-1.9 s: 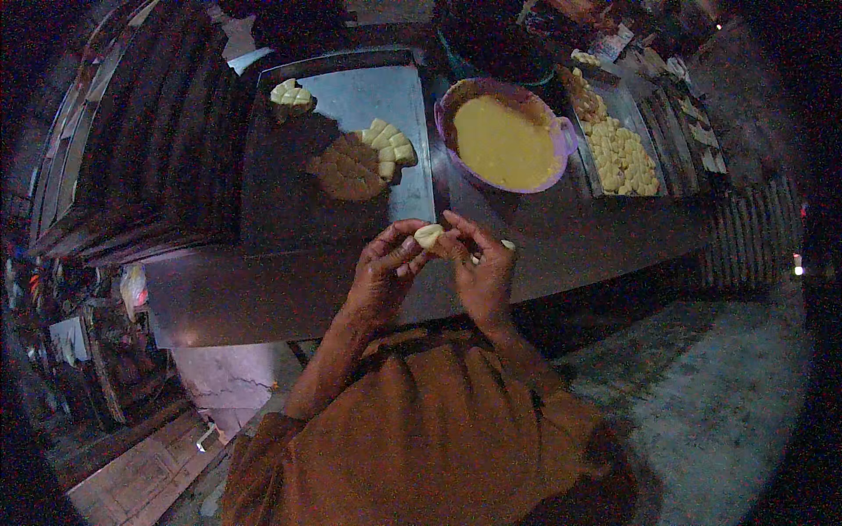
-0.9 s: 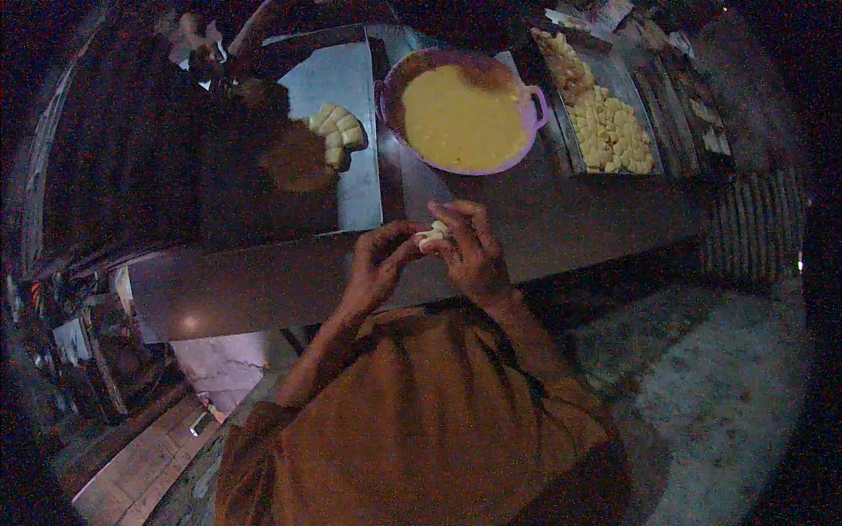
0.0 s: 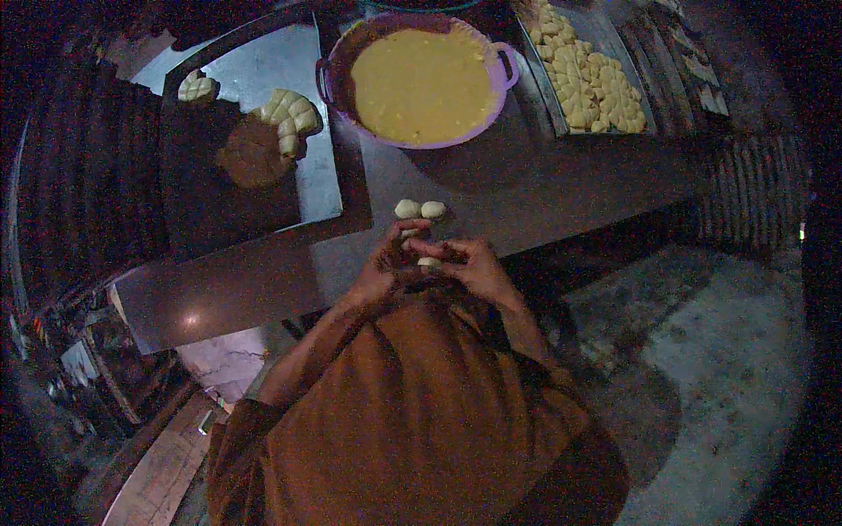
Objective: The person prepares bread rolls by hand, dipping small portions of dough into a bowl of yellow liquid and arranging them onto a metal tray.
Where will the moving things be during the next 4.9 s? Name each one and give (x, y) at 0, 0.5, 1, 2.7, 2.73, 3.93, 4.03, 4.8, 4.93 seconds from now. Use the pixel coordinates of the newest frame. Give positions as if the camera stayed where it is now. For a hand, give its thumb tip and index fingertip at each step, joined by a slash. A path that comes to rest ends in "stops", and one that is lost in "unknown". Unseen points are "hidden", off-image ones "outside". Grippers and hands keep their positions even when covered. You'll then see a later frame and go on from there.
small pale dough piece: (428, 263) (438, 227) (428, 226) stops
small pale dough piece: hidden hidden (222, 164) (413, 184) (417, 174) (423, 17) (434, 16) (359, 151) (366, 163)
left hand: (429, 266)/(426, 226) (248, 192)/(245, 186) (217, 173)/(210, 171) (398, 168)/(415, 144) (388, 156)/(411, 137) (227, 231)/(235, 226) (230, 225)/(239, 221) (325, 165)/(349, 159) (319, 167)/(347, 166)
right hand: (435, 263)/(434, 251) (441, 238)/(442, 225) (450, 221)/(453, 207) (427, 164)/(411, 136) (437, 154)/(419, 127) (428, 17)/(412, 20) (433, 18)/(417, 22) (380, 158)/(373, 101) (395, 172)/(392, 126)

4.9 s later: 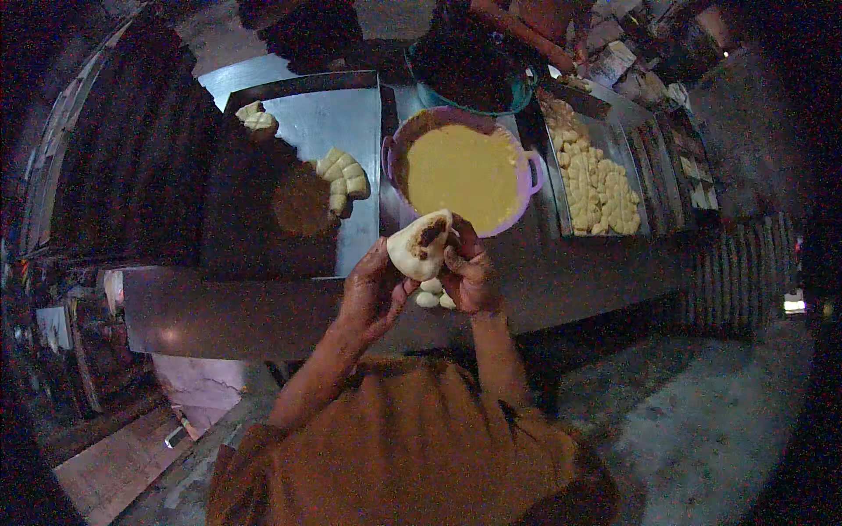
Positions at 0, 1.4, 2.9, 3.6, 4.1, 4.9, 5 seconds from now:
small pale dough piece: (421, 245) (365, 286) (443, 330) (462, 288) (471, 289) stops
small pale dough piece: hidden hidden hidden hidden (350, 184) (411, 265) (423, 238)
left hand: (385, 240)/(406, 243) (354, 288)/(365, 269) (448, 335)/(453, 310) (333, 226)/(331, 212) (351, 191)/(350, 186) (409, 270)/(401, 254) (453, 281)/(445, 271)
right hand: (443, 256)/(443, 216) (373, 293)/(378, 277) (452, 337)/(452, 334) (461, 299)/(464, 289) (462, 302)/(467, 293) (412, 276)/(401, 258) (429, 283)/(416, 266)

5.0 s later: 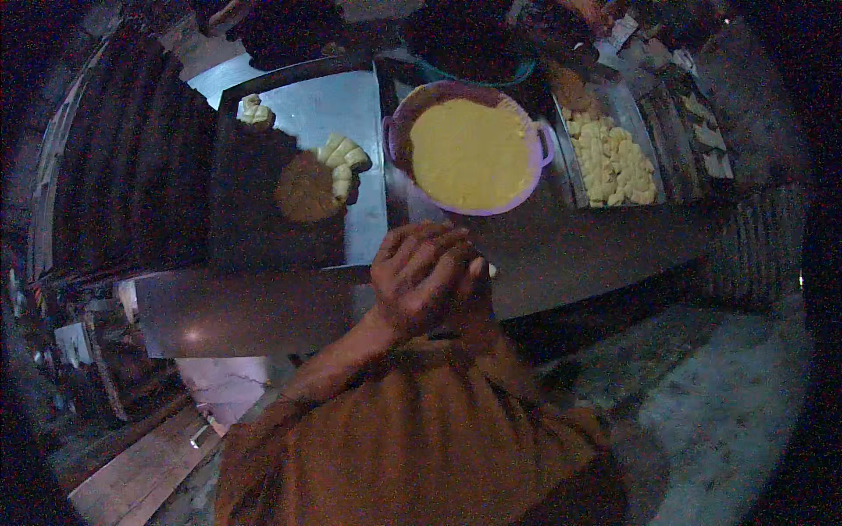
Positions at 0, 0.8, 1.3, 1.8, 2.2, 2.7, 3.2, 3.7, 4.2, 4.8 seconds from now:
small pale dough piece: (431, 213) (482, 61) (468, 85) (473, 73) (452, 181) (446, 249) (392, 303) (341, 292) (355, 269) (423, 285)
left hand: (470, 259)/(460, 248) (333, 227)/(337, 224) (320, 238)/(324, 239) (326, 222)/(331, 221) (427, 200)/(455, 199) (409, 226)/(430, 231) (387, 303)/(391, 295) (327, 276)/(353, 276) (352, 274)/(365, 252) (418, 275)/(422, 271)
right hand: (442, 264)/(426, 247) (491, 76)/(474, 63) (470, 84)/(450, 87) (475, 75)/(460, 67) (467, 200)/(450, 141) (462, 273)/(462, 243) (418, 291)/(408, 278) (352, 304)/(335, 284) (379, 276)/(385, 267) (434, 299)/(428, 284)

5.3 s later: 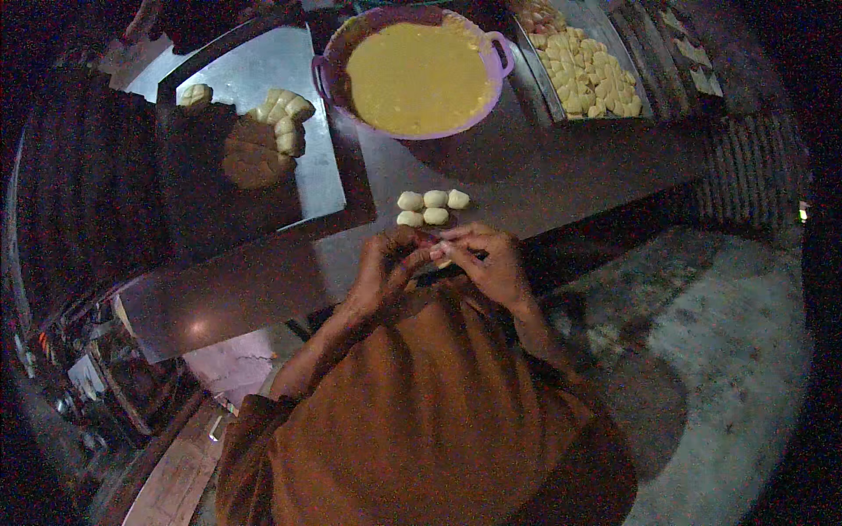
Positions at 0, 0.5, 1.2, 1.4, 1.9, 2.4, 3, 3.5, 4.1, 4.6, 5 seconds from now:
small pale dough piece: (441, 256) (447, 243) (451, 217) stops
small pale dough piece: hidden hidden (293, 109) (294, 103) (277, 139) (319, 193) (448, 127) (399, 0) (410, 12) (353, 81) (378, 162)
left hand: (434, 253)/(431, 250) (454, 245)/(451, 206) (296, 140)/(284, 125) (306, 115)/(303, 96) (267, 142)/(268, 141) (281, 181)/(266, 165) (416, 141)/(437, 138) (247, 218)/(249, 213) (250, 213)/(254, 208) (340, 128)/(357, 121) (355, 177)/(376, 163)
right hand: (450, 251)/(447, 244) (460, 246)/(456, 234) (472, 224)/(473, 213) (480, 225)/(483, 214) (331, 197)/(337, 166) (321, 199)/(321, 180) (434, 127)/(430, 95) (403, 4)/(393, 6) (409, 15)/(391, 15) (360, 80)/(338, 53) (410, 162)/(402, 122)

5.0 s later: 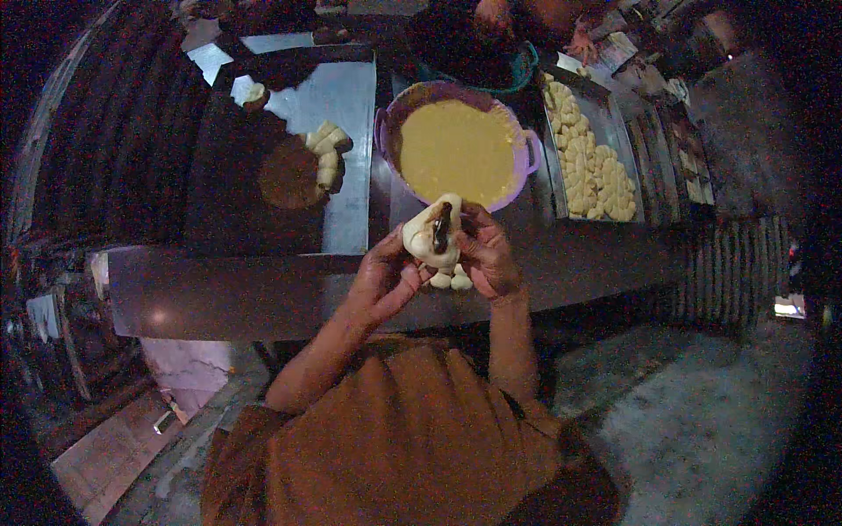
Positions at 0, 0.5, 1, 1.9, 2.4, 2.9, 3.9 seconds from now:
small pale dough piece: (434, 233) (414, 261) (402, 267) (410, 254) (434, 271) (447, 284) (474, 289)
left hand: (414, 240)/(428, 231) (411, 263)/(404, 250) (393, 239)/(407, 245) (403, 241)/(411, 232) (425, 258)/(432, 258) (448, 283)/(447, 286) (471, 287)/(468, 241)
right hand: (455, 237)/(453, 202) (435, 278)/(426, 257) (420, 268)/(409, 252) (417, 264)/(422, 250) (428, 274)/(436, 251) (450, 279)/(451, 279) (478, 302)/(478, 285)

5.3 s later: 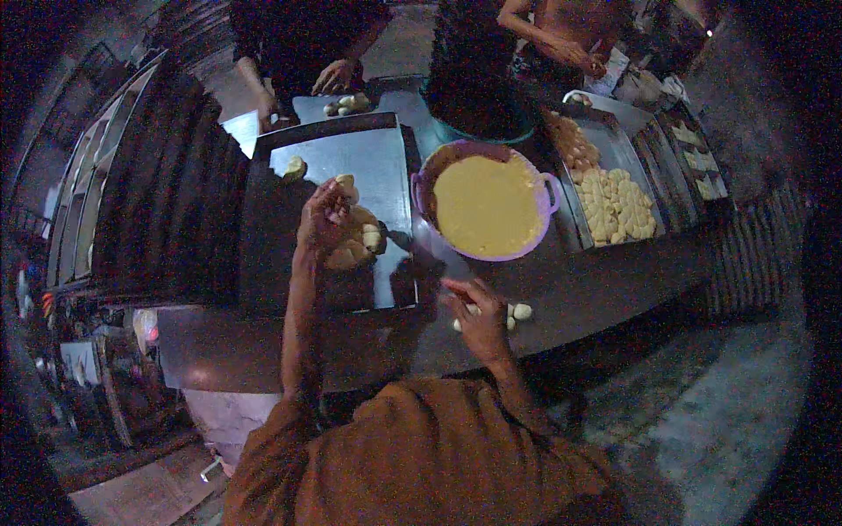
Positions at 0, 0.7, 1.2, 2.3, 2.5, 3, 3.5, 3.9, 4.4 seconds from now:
small pale dough piece: (345, 189) (404, 263) hidden (470, 137) (473, 141) (463, 131) (452, 250) (435, 278) (406, 329)
left hand: (327, 188)/(332, 180) (362, 259)/(364, 250) (486, 301)/(477, 284) (336, 300)/(339, 299) (347, 296)/(351, 296) (357, 283)/(362, 280) (430, 262)/(446, 255) (428, 286)/(426, 279) (399, 325)/(407, 319)
right hand: (446, 297)/(445, 282) (399, 266)/(400, 249) (450, 315)/(448, 297) (468, 140)/(462, 142) (474, 140)/(459, 144) (469, 133)/(450, 128) (468, 259)/(453, 214) (457, 308)/(446, 287) (426, 326)/(419, 314)

